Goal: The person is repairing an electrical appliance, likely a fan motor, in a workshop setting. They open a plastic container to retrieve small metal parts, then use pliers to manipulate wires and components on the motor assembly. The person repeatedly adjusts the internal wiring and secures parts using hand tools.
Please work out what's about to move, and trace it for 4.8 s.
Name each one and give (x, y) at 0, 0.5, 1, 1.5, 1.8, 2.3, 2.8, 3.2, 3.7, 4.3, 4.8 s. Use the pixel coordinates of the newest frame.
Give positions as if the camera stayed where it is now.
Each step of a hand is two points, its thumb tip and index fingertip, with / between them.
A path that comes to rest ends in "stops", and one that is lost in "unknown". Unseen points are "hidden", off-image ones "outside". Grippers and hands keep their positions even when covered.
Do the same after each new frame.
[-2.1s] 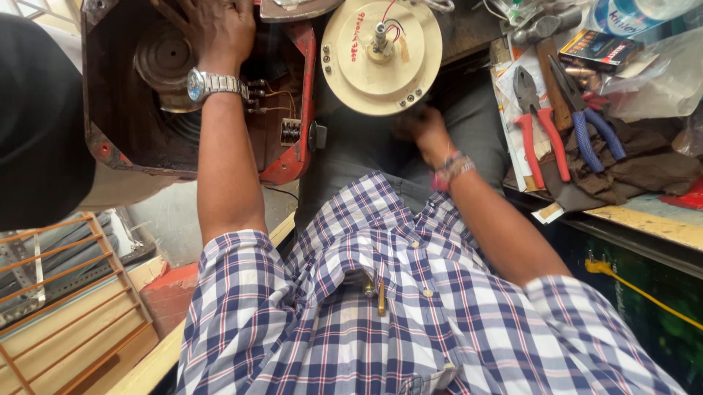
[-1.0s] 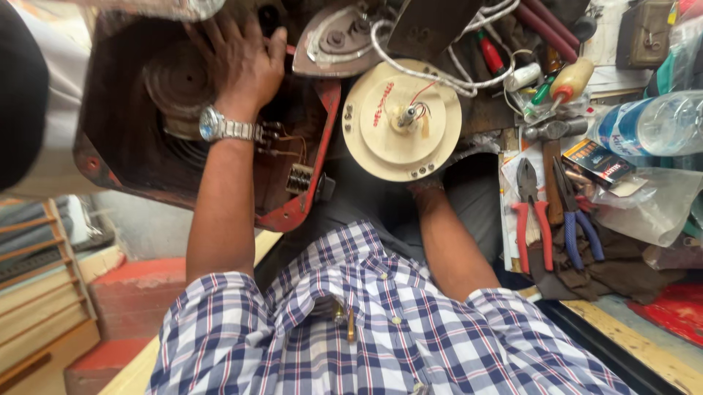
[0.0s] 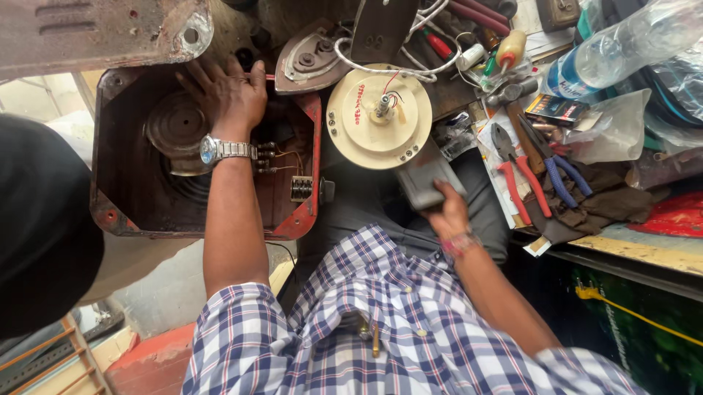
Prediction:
clear plastic parts box: (428, 179) (466, 244) (468, 258) (462, 251) (452, 248) (457, 243) (444, 233) (451, 227) stops
translucent plastic box lid: (427, 176) (472, 247) (481, 275) (480, 269) (503, 258) (630, 189) (557, 189) stops
red and white packet: hidden (454, 228) (452, 247) (455, 247) (440, 240) (424, 231) (424, 231) (420, 219) (411, 215) (449, 238) (412, 227)
left hand: (257, 66)/(229, 55) (256, 60)/(224, 47) (423, 204)/(413, 174) (422, 222)/(414, 174) (415, 231)/(404, 178) (383, 192)/(355, 151) (364, 196)/(362, 172) (374, 212)/(383, 193) (399, 222)/(400, 213) (391, 222)/(391, 203) (381, 224)/(383, 203)
right hand: (436, 183)/(432, 177) (507, 286)/(497, 262) (525, 271)/(513, 246) (527, 258)/(525, 236) (513, 258)/(525, 237) (633, 236)/outside (454, 230)/(461, 204) (425, 250)/(408, 238) (414, 245)/(413, 231) (456, 257)/(459, 239) (416, 249)/(402, 230)

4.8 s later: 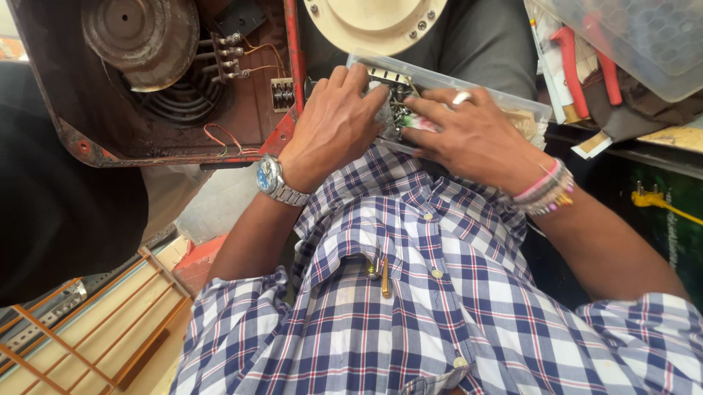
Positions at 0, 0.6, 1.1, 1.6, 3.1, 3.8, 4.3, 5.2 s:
small clear bag of silver fasteners: (384, 114) (389, 108) (474, 120) (482, 127) (457, 129) (437, 142) stops
red and white packet: (420, 124) (422, 125) (440, 122) (457, 119) hidden hidden hidden hidden
small metal nuts: hidden hidden hidden hidden hidden (407, 91) (406, 84) (388, 84)
left hand: (381, 125)/(380, 97) (379, 112)/(377, 103) (395, 91)/(400, 71) (392, 112)/(381, 121) (376, 110)/(389, 95) (391, 100)/(405, 71) (366, 101)/(365, 85) (369, 98)/(370, 84)
right hand: (426, 150)/(406, 130) (416, 141)/(415, 108) (446, 132)/(468, 104) (459, 142)/(477, 118) (453, 164)/(455, 121) (412, 32)/(385, 77) (414, 86)/(388, 72) (398, 73)/(389, 75)

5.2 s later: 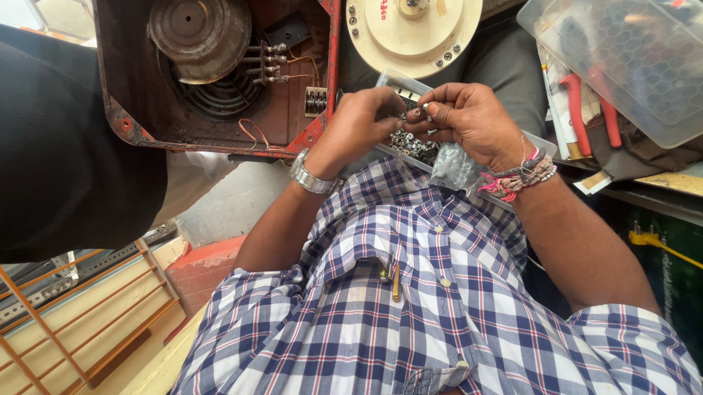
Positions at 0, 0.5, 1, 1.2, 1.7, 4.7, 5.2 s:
small metal nuts: (418, 113) (424, 111) (407, 119) (401, 122) hidden hidden hidden
left hand: (398, 123)/(402, 111) (417, 132)/(413, 114) (417, 127)/(412, 122) (395, 128)/(390, 125) (390, 151)/(383, 143) outside outside
right hand: (429, 105)/(420, 106) (432, 101)/(421, 103) (422, 109)/(414, 108) (411, 125)/(406, 121) (409, 143)/(402, 136) unknown

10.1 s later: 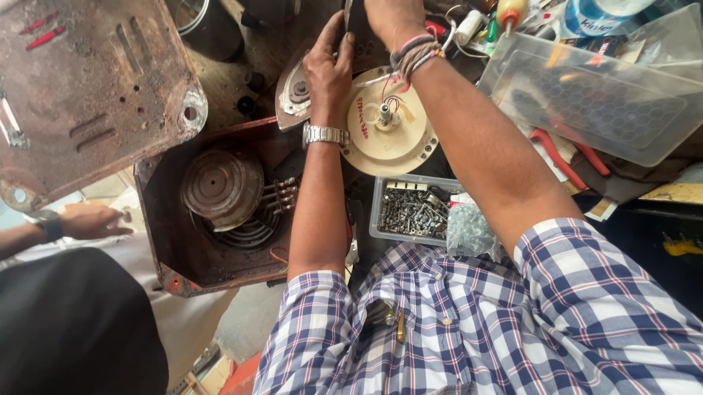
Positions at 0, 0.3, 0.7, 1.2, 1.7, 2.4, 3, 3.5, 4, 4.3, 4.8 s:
small clear bag of silver fasteners: (470, 229) (470, 229) (470, 229) (470, 229) (470, 229) (470, 229) (470, 229) (473, 229) (488, 233) (463, 230) (407, 218)
red and white packet: (459, 201) (459, 201) (459, 201) (459, 201) (459, 201) (459, 201) (459, 201) (459, 201) (459, 201) (525, 236) (505, 236)
left hand: (350, 36)/(339, 13) (351, 36)/(339, 13) (352, 34)/(341, 11) (355, 38)/(345, 14) (358, 38)/(347, 14) (354, 37)/(345, 19) (383, 121)/(379, 99) (433, 237)/(433, 217) (471, 242)/(482, 231) (449, 236)/(460, 225) (437, 253)/(427, 246)

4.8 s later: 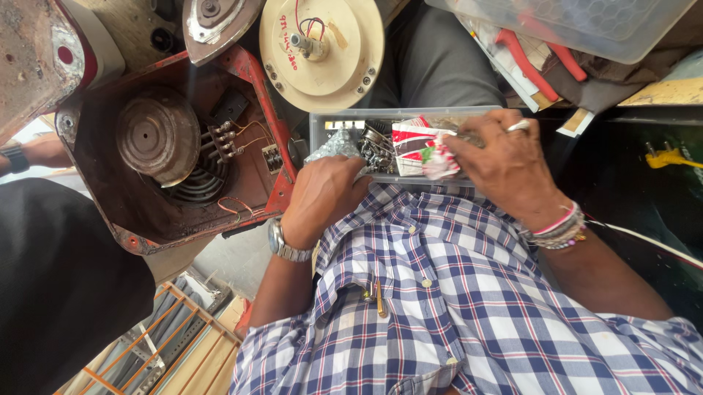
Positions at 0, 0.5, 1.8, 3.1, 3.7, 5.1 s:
red and white packet: (424, 149) (414, 147) (417, 137) (396, 130) (395, 128) (391, 126)
crumpled brownish plastic bag: (461, 125) (461, 125) (465, 146) (432, 131) (429, 128) (419, 129)
left hand: (367, 181)/(356, 176) (347, 187)/(366, 180) (430, 190)/(412, 177) (404, 157)/(412, 153) stops
right hand: (458, 164)/(448, 142) (439, 171)/(422, 142) (478, 147)/(479, 129) (456, 144)/(436, 133) (455, 155)/(448, 146) (425, 146)/(437, 132)

